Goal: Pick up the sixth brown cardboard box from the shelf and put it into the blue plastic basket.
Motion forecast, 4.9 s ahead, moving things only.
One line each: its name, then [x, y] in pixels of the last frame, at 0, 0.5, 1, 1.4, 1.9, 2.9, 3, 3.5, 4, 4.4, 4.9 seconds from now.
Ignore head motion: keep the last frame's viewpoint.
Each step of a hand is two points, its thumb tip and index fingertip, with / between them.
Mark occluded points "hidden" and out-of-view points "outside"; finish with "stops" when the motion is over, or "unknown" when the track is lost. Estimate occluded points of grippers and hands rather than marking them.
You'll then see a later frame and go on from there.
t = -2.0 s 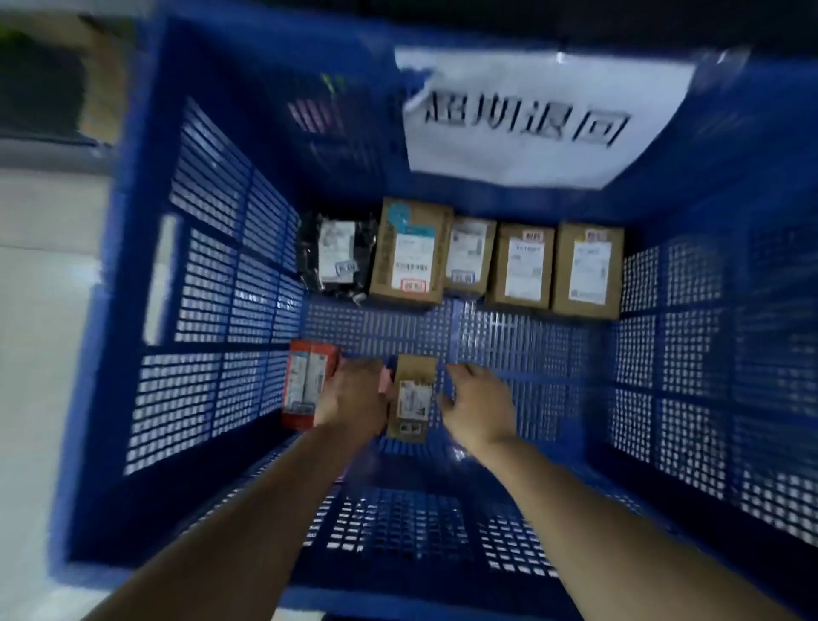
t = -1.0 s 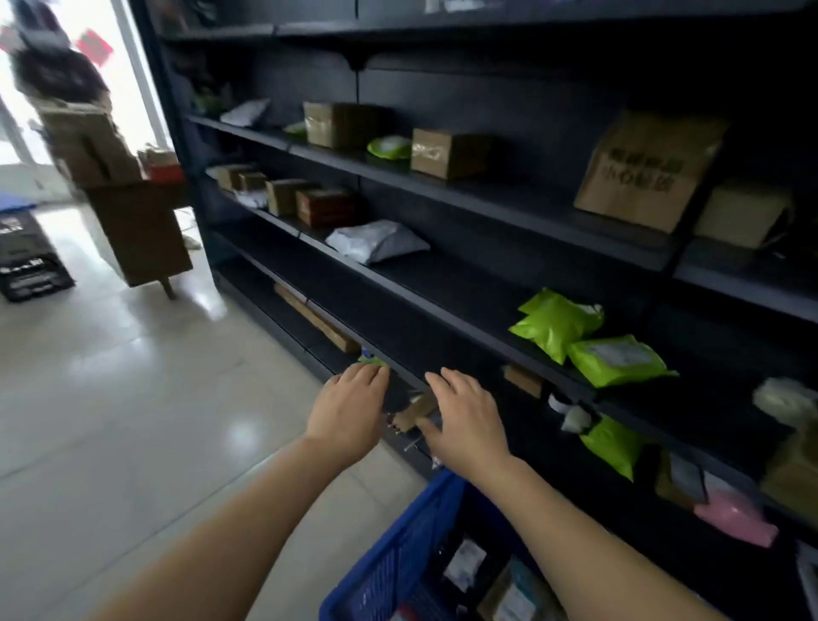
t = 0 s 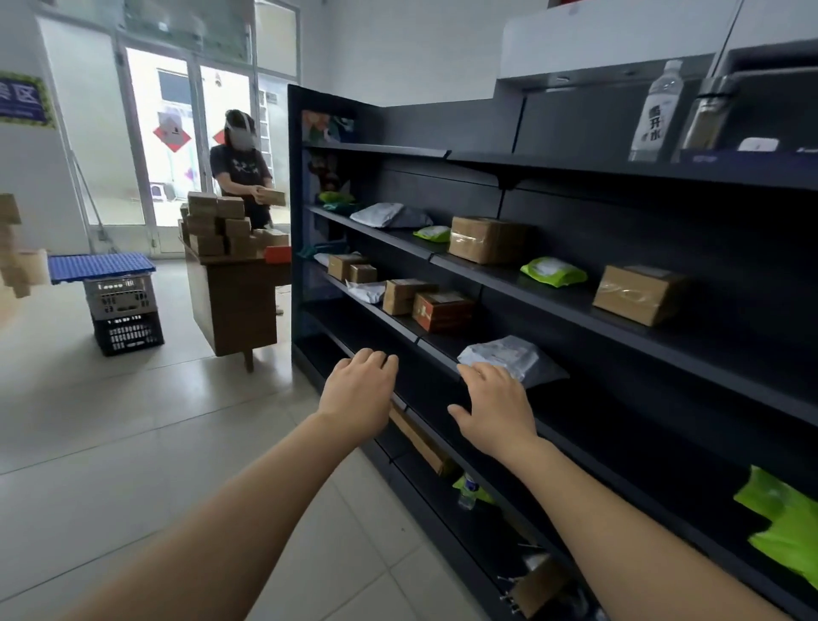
long narrow brown box: [406, 296] [406, 296] [406, 296] [406, 296] [406, 296] [406, 296] [406, 296] [407, 291] [411, 305] [401, 301] [386, 293]
left hand: [388, 396]/[397, 350] [386, 324]/[388, 296] [380, 295]/[383, 279] [388, 288]/[394, 278] [413, 290]/[416, 287] [413, 299]/[415, 299] [415, 299]/[418, 299] [408, 282]/[412, 281] [393, 284]/[399, 285] [382, 282]/[389, 284] [355, 279]/[367, 272]
right hand: [448, 402]/[459, 362] [427, 322]/[436, 299] [410, 295]/[420, 279] [414, 294]/[425, 285] [428, 298]/[440, 295] [430, 314]/[441, 319] [432, 314]/[444, 319] [423, 293]/[435, 293] [403, 282]/[410, 292] [387, 285]/[396, 290] [360, 284]/[369, 280]

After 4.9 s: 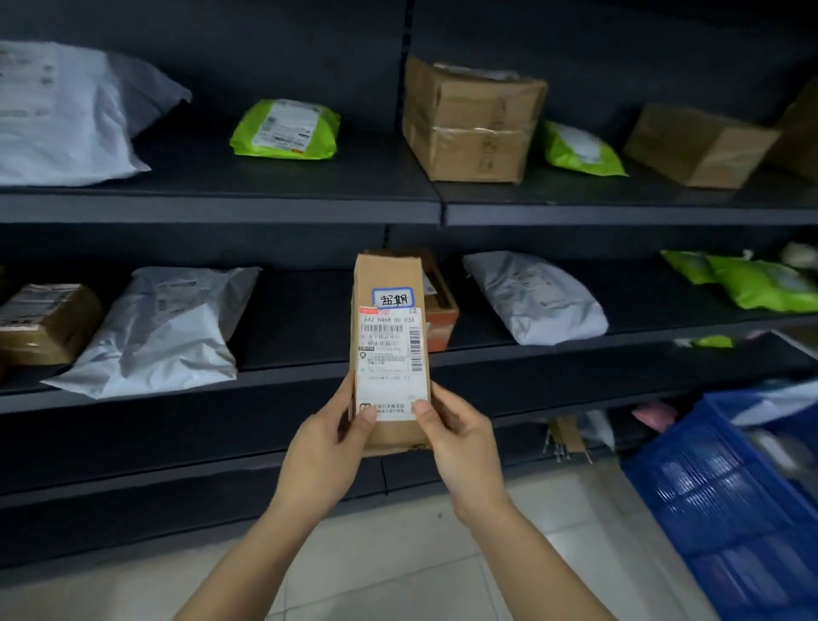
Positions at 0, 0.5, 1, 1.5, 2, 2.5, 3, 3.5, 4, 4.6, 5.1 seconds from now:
long narrow brown box: [390, 352] [713, 482] outside outside outside outside outside outside outside [801, 545] [813, 544]
left hand: [373, 404]/[367, 357] [735, 583]/[721, 503] outside outside outside outside outside outside outside outside outside
right hand: [414, 404]/[415, 374] [799, 603]/[816, 574] outside outside outside outside outside outside outside outside outside

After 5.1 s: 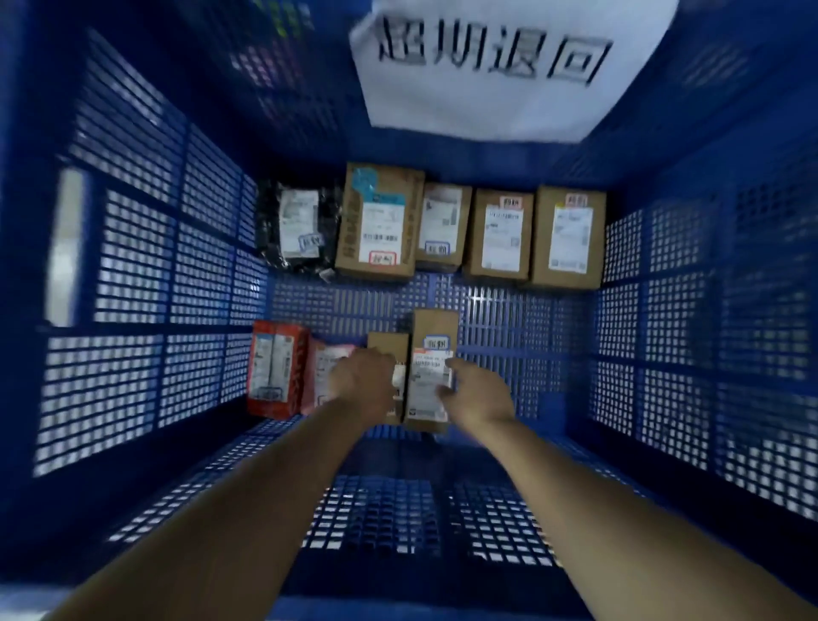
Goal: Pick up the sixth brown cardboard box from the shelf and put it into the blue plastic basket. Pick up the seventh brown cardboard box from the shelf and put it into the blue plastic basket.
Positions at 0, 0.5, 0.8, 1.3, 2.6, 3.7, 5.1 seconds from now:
left hand: [385, 380]/[384, 358] [157, 312]/[171, 226] unknown
right hand: [437, 384]/[445, 355] [330, 306]/[345, 210] unknown

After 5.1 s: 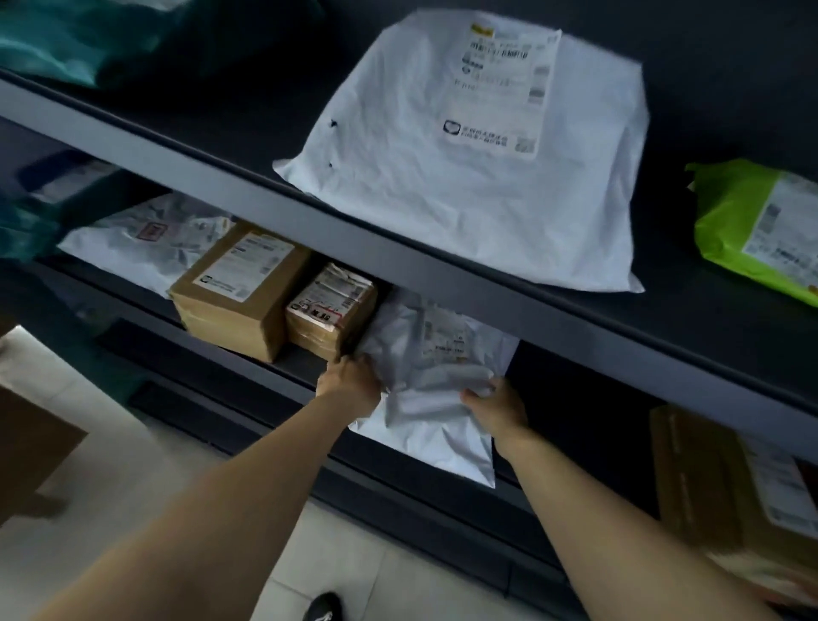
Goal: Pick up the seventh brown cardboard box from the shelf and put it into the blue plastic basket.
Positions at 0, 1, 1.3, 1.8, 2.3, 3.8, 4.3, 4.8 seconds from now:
crumpled white mailer bag: [432, 384] [483, 410] [502, 415] [502, 415] [502, 415] hidden hidden hidden
small taped brown box: [331, 309] [330, 305] [340, 308] [373, 339] [455, 392] hidden hidden hidden
left hand: [373, 383]/[365, 364] [370, 335]/[367, 305] [312, 323]/[315, 295] [334, 335]/[345, 326] [402, 401]/[419, 363] unknown
right hand: [459, 390]/[488, 381] [480, 379]/[493, 363] [363, 333]/[374, 326] [381, 356]/[379, 349] [462, 441]/[466, 426] unknown

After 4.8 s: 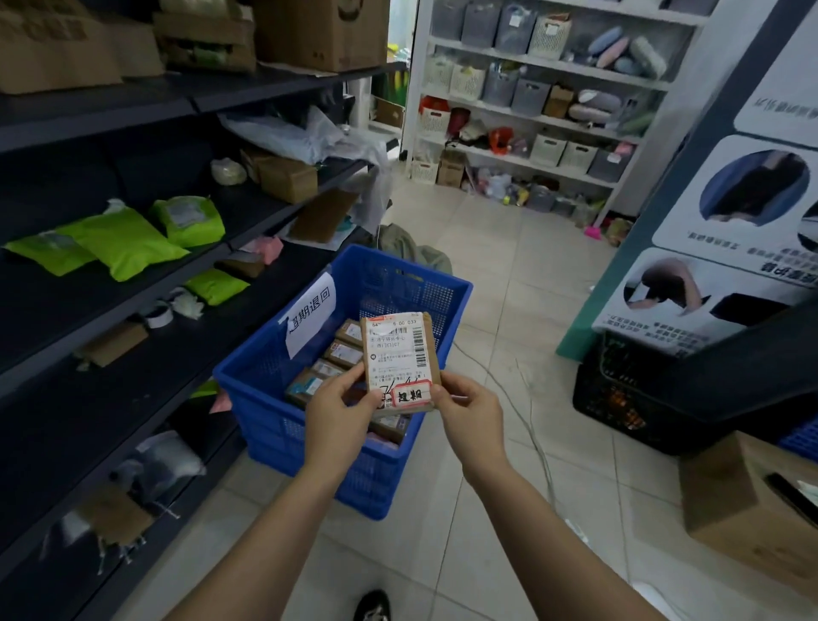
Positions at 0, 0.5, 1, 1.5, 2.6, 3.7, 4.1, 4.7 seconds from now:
small taped brown box: [400, 362] [443, 273] [456, 257] [435, 261] [405, 348] [408, 391] stops
left hand: [378, 390]/[371, 355] [431, 291]/[421, 273] [453, 271]/[441, 260] [435, 272]/[424, 266] [408, 351]/[406, 355] [404, 398]/[381, 388] [404, 394]/[382, 386] [385, 333]/[372, 333]
right hand: [432, 383]/[429, 370] [467, 284]/[461, 280] [471, 263]/[465, 262] [446, 262]/[443, 264] [415, 344]/[414, 346] [412, 384]/[406, 386] [412, 377]/[403, 376] [396, 317]/[382, 316]

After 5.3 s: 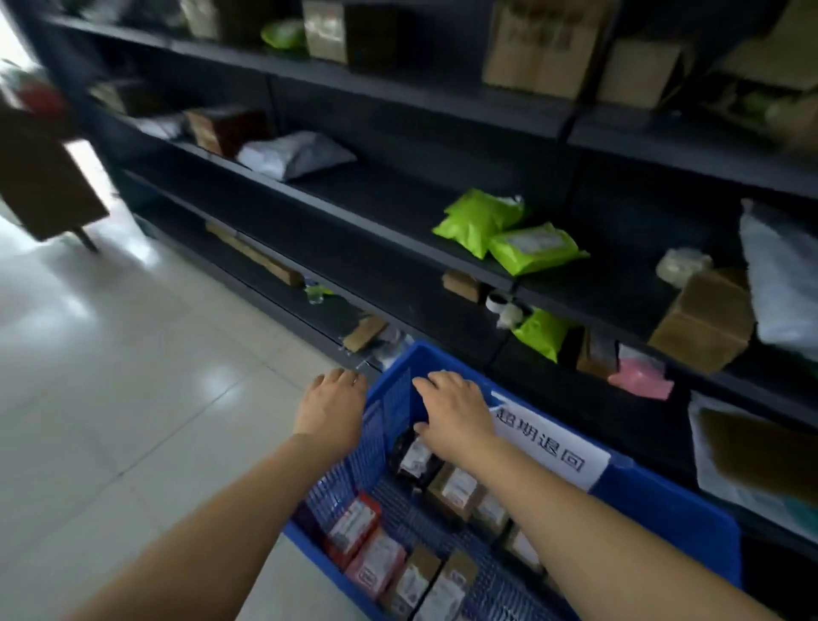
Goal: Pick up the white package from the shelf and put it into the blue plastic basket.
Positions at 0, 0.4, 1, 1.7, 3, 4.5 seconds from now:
left hand: [354, 412]/[362, 383] [136, 308]/[142, 284] outside outside [34, 60]/[34, 52] [107, 86]/[110, 92]
right hand: [412, 418]/[416, 373] [218, 299]/[218, 253] [2, 185]/[3, 138] [29, 106]/[29, 80] [70, 63]/[74, 52] [123, 86]/[146, 95]

